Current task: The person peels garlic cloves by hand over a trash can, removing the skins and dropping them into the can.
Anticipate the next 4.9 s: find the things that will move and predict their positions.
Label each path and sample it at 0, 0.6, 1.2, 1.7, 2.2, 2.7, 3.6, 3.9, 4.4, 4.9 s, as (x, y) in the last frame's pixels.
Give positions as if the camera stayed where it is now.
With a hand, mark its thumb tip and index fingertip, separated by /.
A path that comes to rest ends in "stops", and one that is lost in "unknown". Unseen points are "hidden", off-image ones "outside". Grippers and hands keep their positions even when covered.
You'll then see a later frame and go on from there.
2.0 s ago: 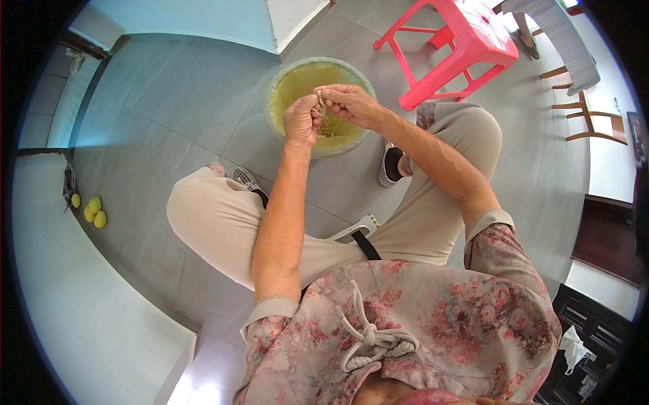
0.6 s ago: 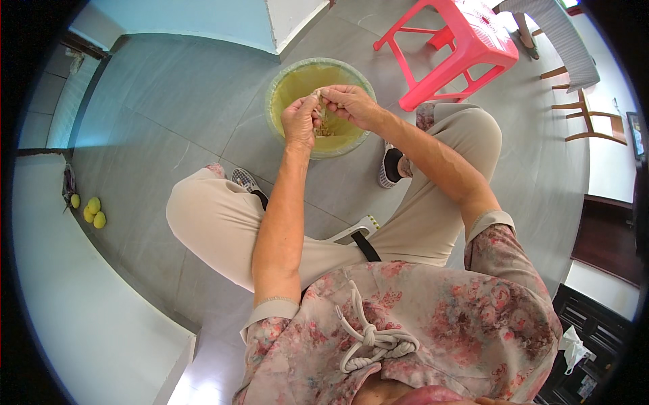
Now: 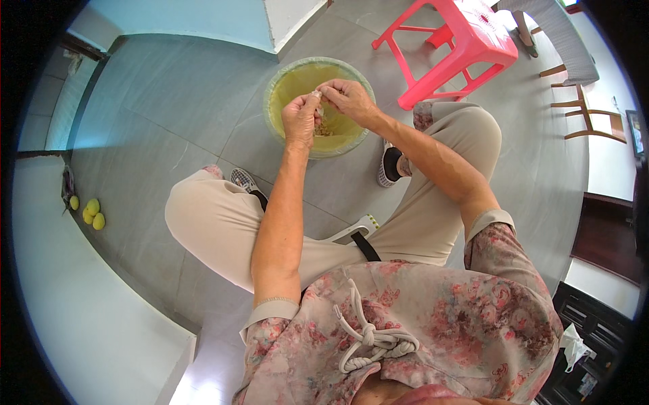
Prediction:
garlic cloves: (316, 97) (308, 101) (306, 110) (315, 104) (315, 95) (314, 103) (315, 103) (315, 103) (315, 107) (311, 109)
left hand: (316, 93)/(318, 100) (305, 97)/(309, 102) (291, 98)/(315, 96) (308, 100)/(318, 94) (314, 101)/(317, 92) (316, 104)/(319, 103) (308, 95)/(318, 105) (309, 95)/(317, 107) (312, 101)/(310, 109) (309, 103)/(309, 110)
right hand: (322, 89)/(318, 92) (332, 85)/(327, 88) (315, 97)/(317, 111) (317, 105)/(323, 113) (321, 98)/(324, 107) (322, 106)/(326, 107) (321, 98)/(325, 107) (320, 99)/(322, 105) (320, 103)/(331, 112) (323, 103)/(328, 111)

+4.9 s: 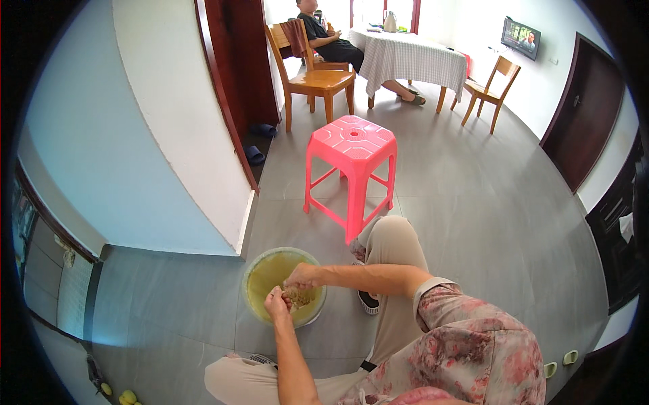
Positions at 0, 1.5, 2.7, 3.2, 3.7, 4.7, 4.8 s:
garlic cloves: (281, 290) (313, 271) (287, 288) (290, 287) (290, 286) (277, 272) (277, 275)
left hand: (278, 286)/(281, 291) (310, 270)/(310, 270) (281, 282)/(291, 290) (283, 282)/(292, 294) (288, 282)/(294, 297) (274, 280)/(286, 282) (274, 279)/(287, 282)
right hand: (287, 282)/(292, 286) (343, 57)/(335, 59) (287, 287)/(288, 291) (290, 290)/(296, 291) (296, 287)/(297, 284) (282, 276)/(284, 280) (283, 275)/(285, 278)

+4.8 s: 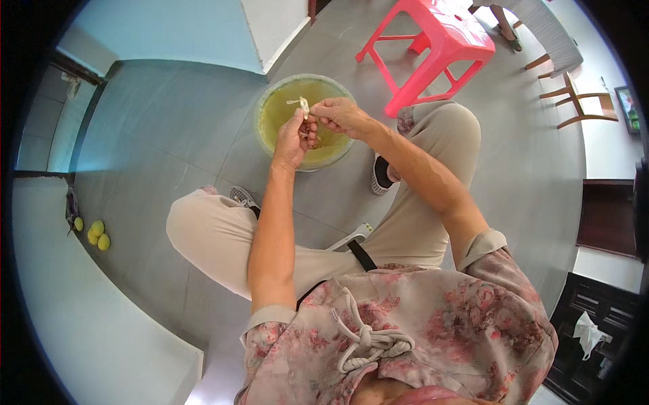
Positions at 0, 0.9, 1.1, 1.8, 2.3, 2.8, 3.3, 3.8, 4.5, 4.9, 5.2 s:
garlic cloves: (304, 107) (306, 115) (306, 116) (309, 123) (307, 122) (307, 125) (308, 128) (310, 120) (315, 123) stops
left hand: (298, 111)/(312, 119) (299, 117)/(308, 119) (299, 119)/(308, 118) (304, 125)/(314, 129) (304, 122)/(311, 126) (304, 122)/(313, 127) (307, 125)/(315, 126) (304, 116)/(312, 117) (308, 120)/(316, 119) stops
right hand: (312, 109)/(311, 115) (310, 116)/(316, 123) (314, 119)/(319, 126) (311, 125)/(315, 126) (310, 123)/(311, 127) (313, 131)/(313, 129) (313, 134)/(313, 131) (311, 127)/(318, 133) (307, 129)/(317, 135) (310, 130)/(321, 132) (309, 129)/(313, 136)

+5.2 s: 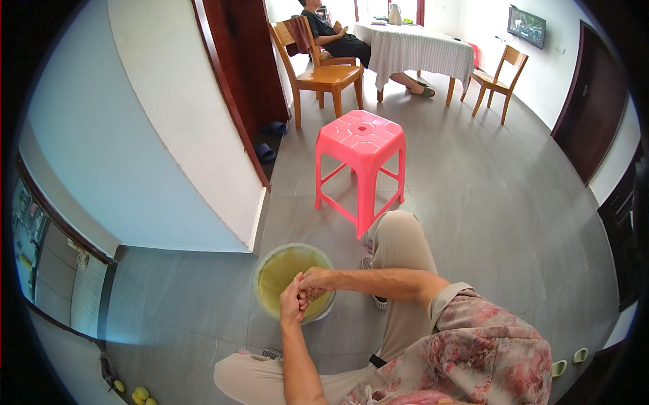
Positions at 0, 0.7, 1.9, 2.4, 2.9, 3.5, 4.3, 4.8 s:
left hand: (296, 280)/(303, 276) (294, 283)/(305, 286) (296, 283)/(299, 289) stops
right hand: (297, 287)/(303, 291) (301, 287)/(305, 286) (294, 281)/(301, 284) (294, 280)/(300, 279) stops

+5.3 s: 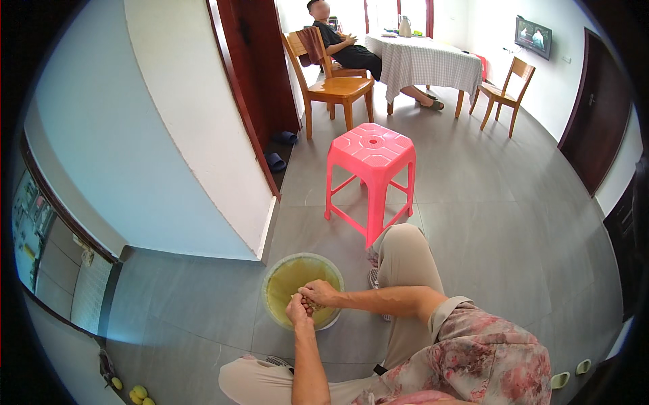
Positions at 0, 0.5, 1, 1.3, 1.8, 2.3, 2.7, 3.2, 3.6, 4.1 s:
right hand: (301, 290)/(307, 297) (300, 278)/(299, 283) (301, 279)/(298, 287) (299, 284)/(294, 287) (302, 289)/(297, 288) stops

